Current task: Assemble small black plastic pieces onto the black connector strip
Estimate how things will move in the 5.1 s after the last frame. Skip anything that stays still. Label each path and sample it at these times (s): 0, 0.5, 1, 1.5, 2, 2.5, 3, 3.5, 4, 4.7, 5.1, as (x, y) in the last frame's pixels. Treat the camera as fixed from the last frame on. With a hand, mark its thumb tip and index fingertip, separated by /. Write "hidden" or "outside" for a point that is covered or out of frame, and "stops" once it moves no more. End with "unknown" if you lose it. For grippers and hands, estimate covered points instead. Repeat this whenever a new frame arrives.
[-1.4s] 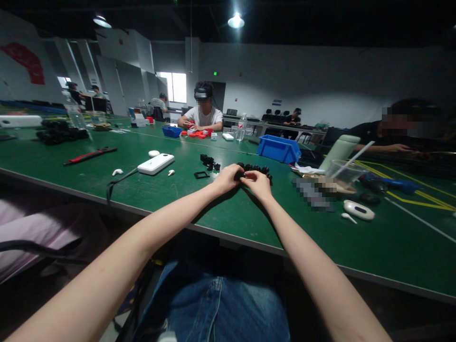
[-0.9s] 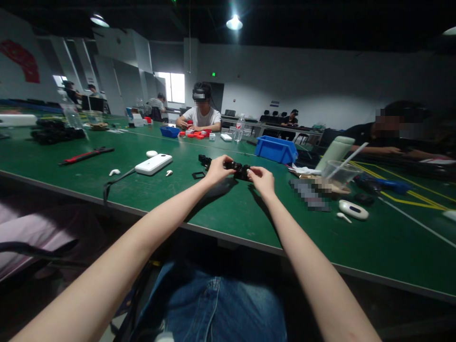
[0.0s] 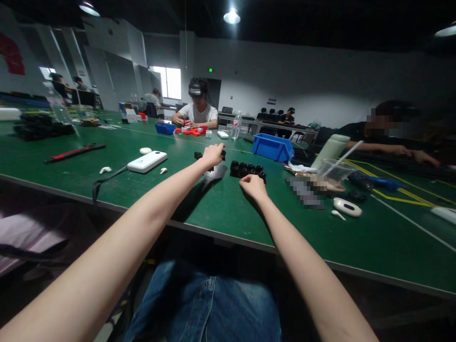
left hand: (222, 157)/(225, 148) (220, 168)/(224, 160) (231, 160)/(228, 155) (239, 157)/(231, 161) (241, 161)/(233, 161) stops
right hand: (242, 184)/(240, 183) (242, 184)/(239, 183) (256, 174)/(260, 169) (263, 160)/(265, 163) (261, 162)/(260, 165) (257, 165)/(260, 164) (257, 168)/(260, 165) (257, 168)/(259, 166) (258, 168)/(259, 166) (216, 179)/(209, 169) (204, 183)/(202, 183)

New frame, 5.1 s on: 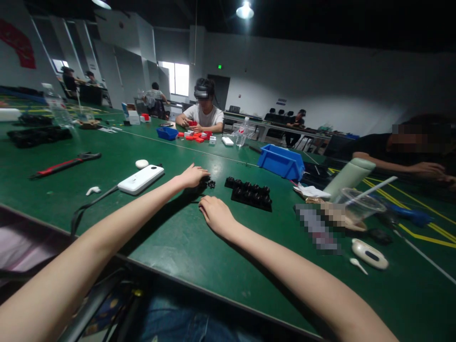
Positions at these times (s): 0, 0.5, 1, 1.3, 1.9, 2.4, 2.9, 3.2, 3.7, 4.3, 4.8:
black square plastic frame: (201, 200) (222, 206) (226, 207) (228, 209) (227, 212) (228, 218) (225, 252) (225, 252) (225, 252) (225, 252) (235, 248)
small black plastic block: (211, 184) (211, 184) (208, 197) (209, 200) (209, 200) (209, 200) (209, 200) (213, 199) (237, 195) (236, 199) (232, 204)
small black plastic piece: (198, 171) (198, 171) (198, 171) (198, 171) (202, 165) (224, 184) (212, 172) (211, 178) (218, 184) (219, 182) hidden
left hand: (198, 180)/(212, 176) (200, 179)/(207, 171) (206, 202)/(212, 192) (200, 166)/(202, 159) (201, 170)/(206, 162) (221, 187)/(228, 179) (209, 176)/(214, 167) (208, 182)/(213, 174) (214, 188)/(220, 179) (218, 186)/(222, 176) (231, 213)/(235, 202)
right hand: (201, 209)/(199, 207) (227, 212)/(220, 207) (226, 211)/(231, 206) (229, 212)/(233, 207) (227, 212)/(229, 205) (228, 210)/(232, 204) (221, 203)/(222, 191) (213, 205)/(212, 195) (240, 197)/(242, 189) (236, 207)/(238, 199) (236, 215)/(242, 208)

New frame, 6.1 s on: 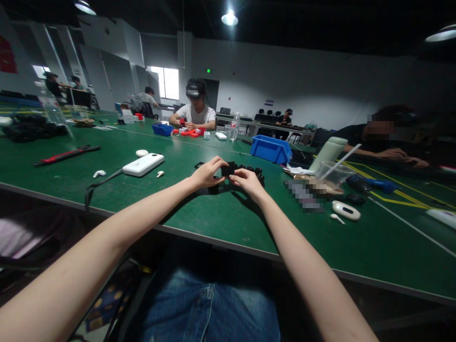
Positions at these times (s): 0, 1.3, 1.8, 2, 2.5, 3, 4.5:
right hand: (229, 177)/(231, 175) (226, 177)/(232, 179) (226, 178)/(232, 176) (226, 179)/(235, 174) (226, 180)/(231, 175) (231, 180)/(234, 176) (234, 169)/(233, 165)

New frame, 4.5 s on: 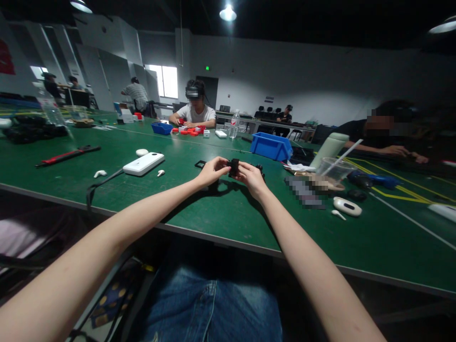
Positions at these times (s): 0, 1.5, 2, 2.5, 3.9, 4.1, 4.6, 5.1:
left hand: (231, 169)/(228, 165) (233, 171)/(228, 165) (232, 174)/(229, 168) (233, 173)/(230, 166) (231, 176)/(230, 167) (230, 175)/(232, 165) (231, 178)/(231, 166) (233, 180)/(233, 163)

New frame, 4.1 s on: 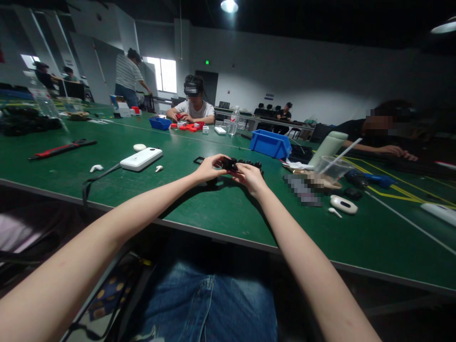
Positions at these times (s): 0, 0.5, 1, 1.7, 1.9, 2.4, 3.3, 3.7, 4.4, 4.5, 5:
left hand: (229, 172)/(231, 161) (230, 175)/(230, 163) (232, 177)/(233, 159) (229, 159)/(225, 161) (229, 159)/(222, 162) (228, 159)/(220, 165) (228, 163)/(231, 162) (228, 164)/(229, 158) (228, 162)/(229, 163) (229, 162)/(230, 163) (229, 164)/(228, 168)
right hand: (235, 166)/(235, 164) (233, 167)/(232, 167) (237, 167)/(238, 167) (232, 164)/(239, 166) (232, 165)/(239, 165) (231, 168)/(236, 157) (233, 169)/(232, 161) (231, 170)/(233, 161) (228, 172)/(233, 163) stops

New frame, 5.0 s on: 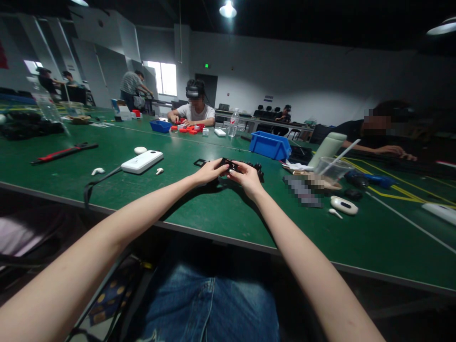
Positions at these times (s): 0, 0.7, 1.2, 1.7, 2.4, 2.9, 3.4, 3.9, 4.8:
left hand: (229, 166)/(228, 169) (229, 167)/(229, 168) (229, 170)/(231, 165) (229, 170)/(231, 157) (229, 168)/(233, 163) stops
right hand: (226, 171)/(230, 162) (227, 172)/(230, 162) (231, 166)/(230, 162) stops

